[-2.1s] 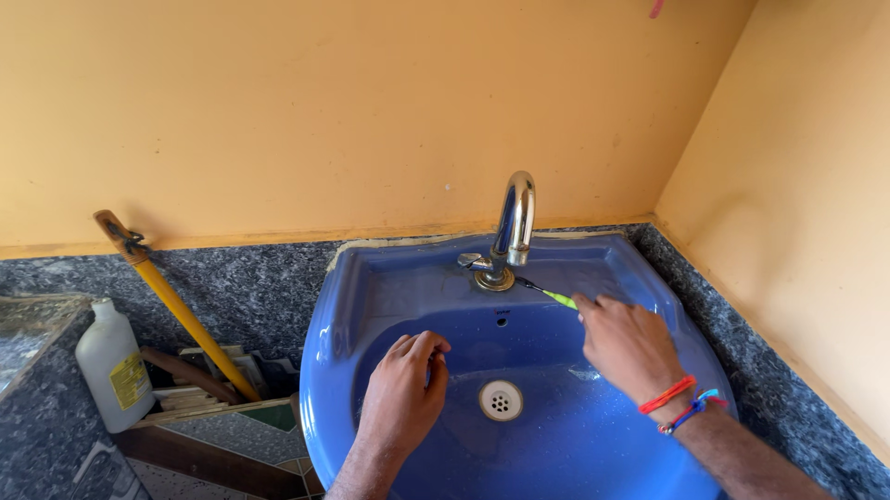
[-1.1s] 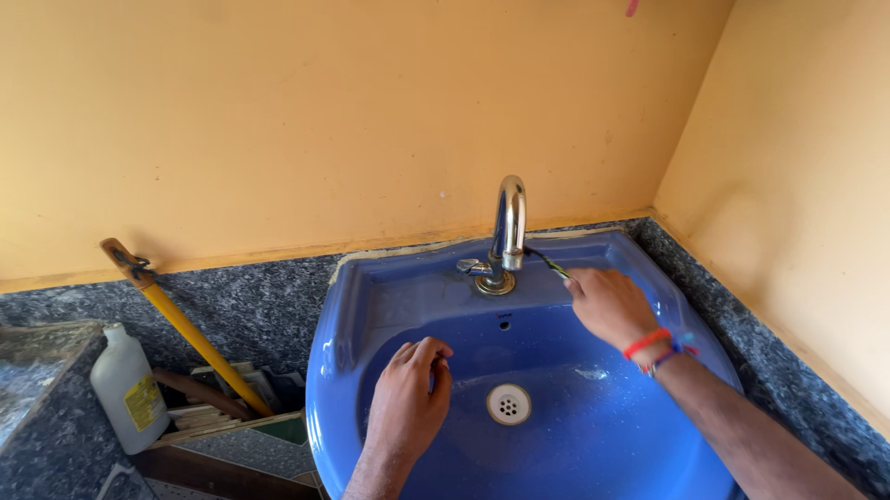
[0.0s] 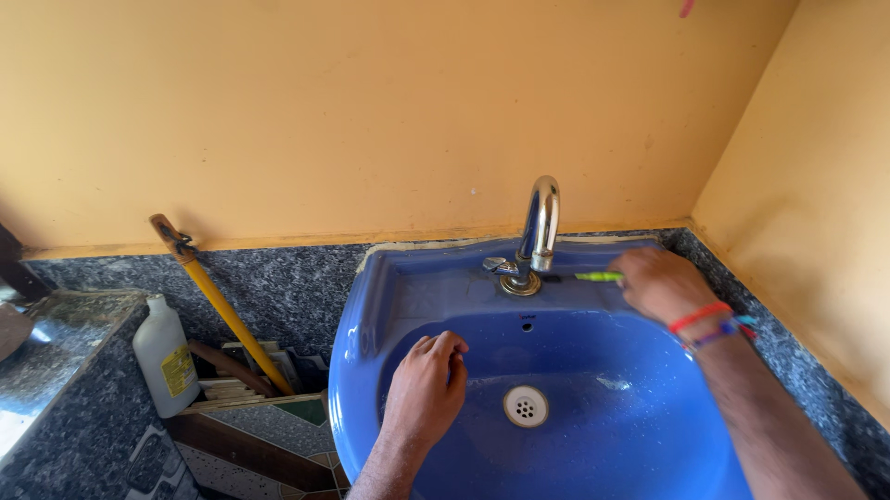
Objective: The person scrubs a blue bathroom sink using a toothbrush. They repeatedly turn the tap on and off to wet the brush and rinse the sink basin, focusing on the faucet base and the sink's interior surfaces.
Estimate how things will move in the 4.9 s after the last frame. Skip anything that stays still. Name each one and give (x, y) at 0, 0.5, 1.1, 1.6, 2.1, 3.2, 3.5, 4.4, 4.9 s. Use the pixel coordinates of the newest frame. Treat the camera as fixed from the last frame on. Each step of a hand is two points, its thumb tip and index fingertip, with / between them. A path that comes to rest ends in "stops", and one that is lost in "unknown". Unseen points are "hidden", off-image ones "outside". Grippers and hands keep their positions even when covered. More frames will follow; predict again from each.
green and black toothbrush: (601, 276) (524, 299) (521, 293) (497, 310) (504, 317) (525, 319) (568, 319) (590, 316) (585, 288)
left hand: (456, 357)/(460, 355) (458, 356)/(460, 353) (459, 360)/(461, 358) (440, 336)/(446, 331) (405, 337)/(407, 333) stops
right hand: (628, 287)/(616, 278) (544, 325)/(541, 295) (533, 327)/(532, 331) (513, 330)/(509, 321) (522, 333)/(521, 328) (545, 340)/(541, 337) (587, 353)/(584, 332) (599, 336)/(607, 341) (593, 302)/(589, 298)

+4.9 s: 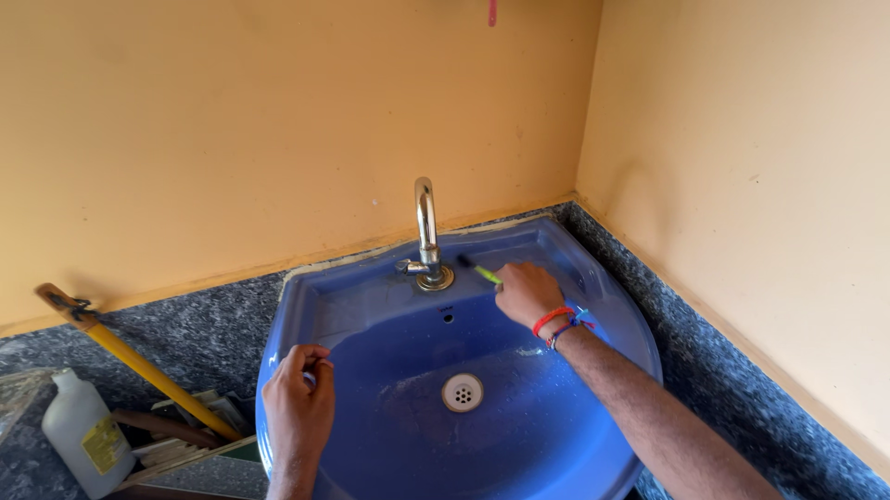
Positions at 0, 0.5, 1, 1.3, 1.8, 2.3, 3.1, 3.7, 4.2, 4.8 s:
green and black toothbrush: (489, 276) (499, 288) (518, 282) (492, 299) (499, 293) (545, 276) (558, 266) (572, 279) (535, 303) (575, 287)
right hand: (498, 288)/(496, 285) (516, 305)/(517, 301) (530, 304)/(534, 305) (509, 311)/(516, 313) (512, 311)/(521, 313) (543, 304)/(550, 304) (562, 292)/(570, 287) (568, 306)/(576, 311) (548, 314)/(558, 318) (568, 307)/(582, 323)

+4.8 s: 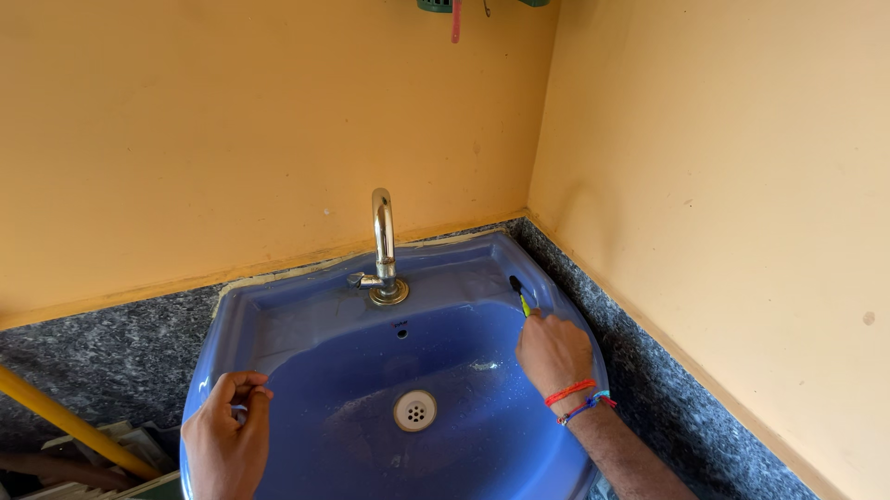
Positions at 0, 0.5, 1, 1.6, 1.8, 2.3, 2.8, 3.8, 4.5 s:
green and black toothbrush: (526, 306) (503, 317) (520, 310) (510, 281) (535, 305) (522, 276) (526, 275) (521, 255) (513, 257)
right hand: (519, 325)/(531, 341) (504, 338)/(516, 341) (528, 331)/(539, 332) (525, 292)/(530, 301) (552, 323)/(558, 326) (533, 284)/(542, 283) (537, 286)/(546, 284) (528, 266)/(531, 272) (515, 270)/(521, 274)

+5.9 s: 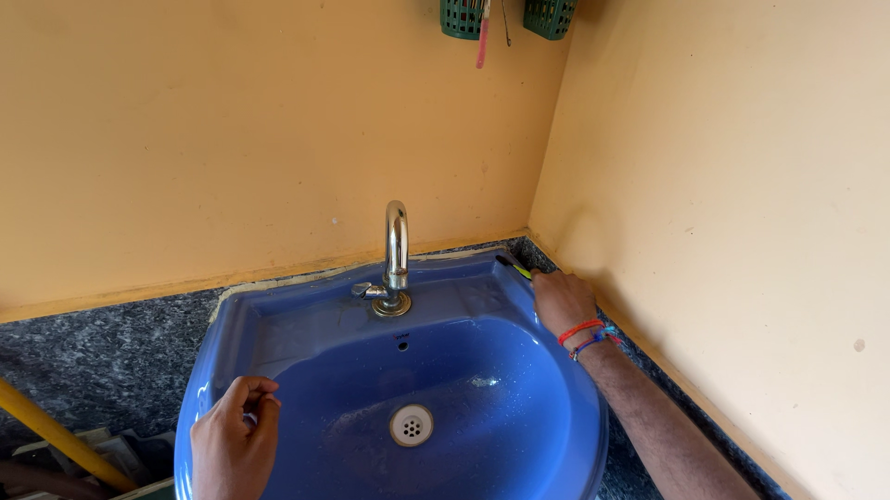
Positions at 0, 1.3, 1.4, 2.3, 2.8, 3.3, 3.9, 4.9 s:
green and black toothbrush: (524, 274) (525, 282) (541, 303) (538, 281) (552, 298) (540, 275) (549, 287) (438, 329)
left hand: (269, 396)/(271, 393) (273, 392)/(273, 387) (275, 396)/(275, 393) (271, 391)/(271, 392) (268, 397)/(272, 396) (263, 397)/(268, 397) (265, 397)/(268, 392) (361, 301)/(347, 290)
right hand: (542, 292)/(542, 287) (543, 288)/(546, 293) (557, 308)/(562, 311) (552, 297)/(549, 295) (569, 315)/(561, 312) (548, 288)/(552, 293) (559, 304)/(562, 305) (450, 335)/(444, 347)

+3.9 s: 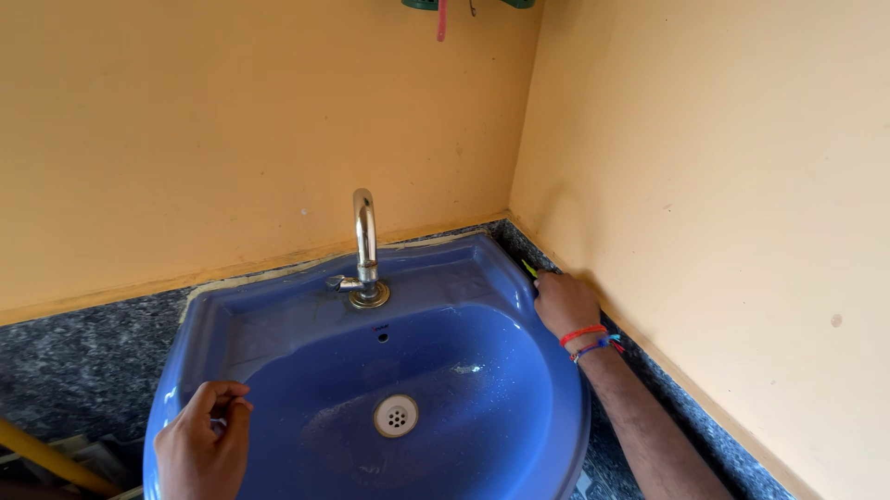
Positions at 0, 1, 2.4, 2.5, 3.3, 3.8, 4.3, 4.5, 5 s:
green and black toothbrush: (531, 271) (416, 320) (420, 319) (420, 320) (417, 335) (373, 338) (381, 360) (364, 350) (351, 352)
left hand: (237, 399)/(240, 393) (335, 295)/(321, 284) (341, 267)/(326, 295) (343, 264)/(325, 295) (265, 309)/(253, 302) (212, 403)/(207, 391) (219, 412)/(214, 398) stops
right hand: (541, 288)/(545, 288) (428, 325)/(423, 337) (432, 326)/(426, 338) (431, 327)/(426, 336) (427, 339)/(430, 337) (395, 338)/(392, 337) (401, 346)/(395, 348) (390, 342)/(379, 342) (385, 348)/(375, 350)

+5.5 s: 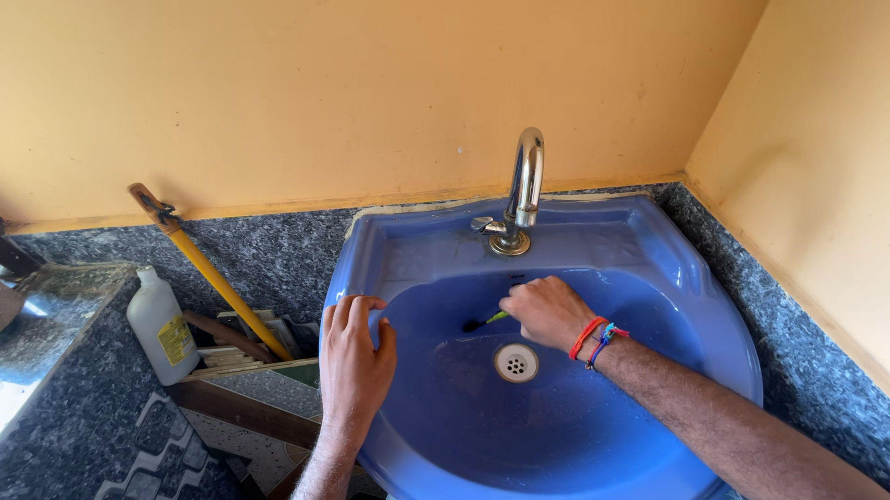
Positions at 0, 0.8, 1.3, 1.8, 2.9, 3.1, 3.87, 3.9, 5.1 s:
green and black toothbrush: (498, 317) (474, 295) (486, 323) (454, 294) (447, 297) (456, 295) (449, 295) (450, 297) (444, 327)
left hand: (381, 319)/(376, 306) (378, 321)/(373, 307) (378, 317)/(373, 305) (376, 319)/(374, 310) (363, 314)/(368, 303) (364, 314)/(370, 307) (361, 318)/(369, 308) stops
right hand: (528, 309)/(519, 308) (499, 302)/(489, 297) (515, 313)/(505, 314) (478, 294)/(467, 294) (474, 296)/(467, 295) (481, 292)/(473, 292) (475, 294)/(465, 295) (473, 292)/(464, 294) (456, 321)/(450, 320)

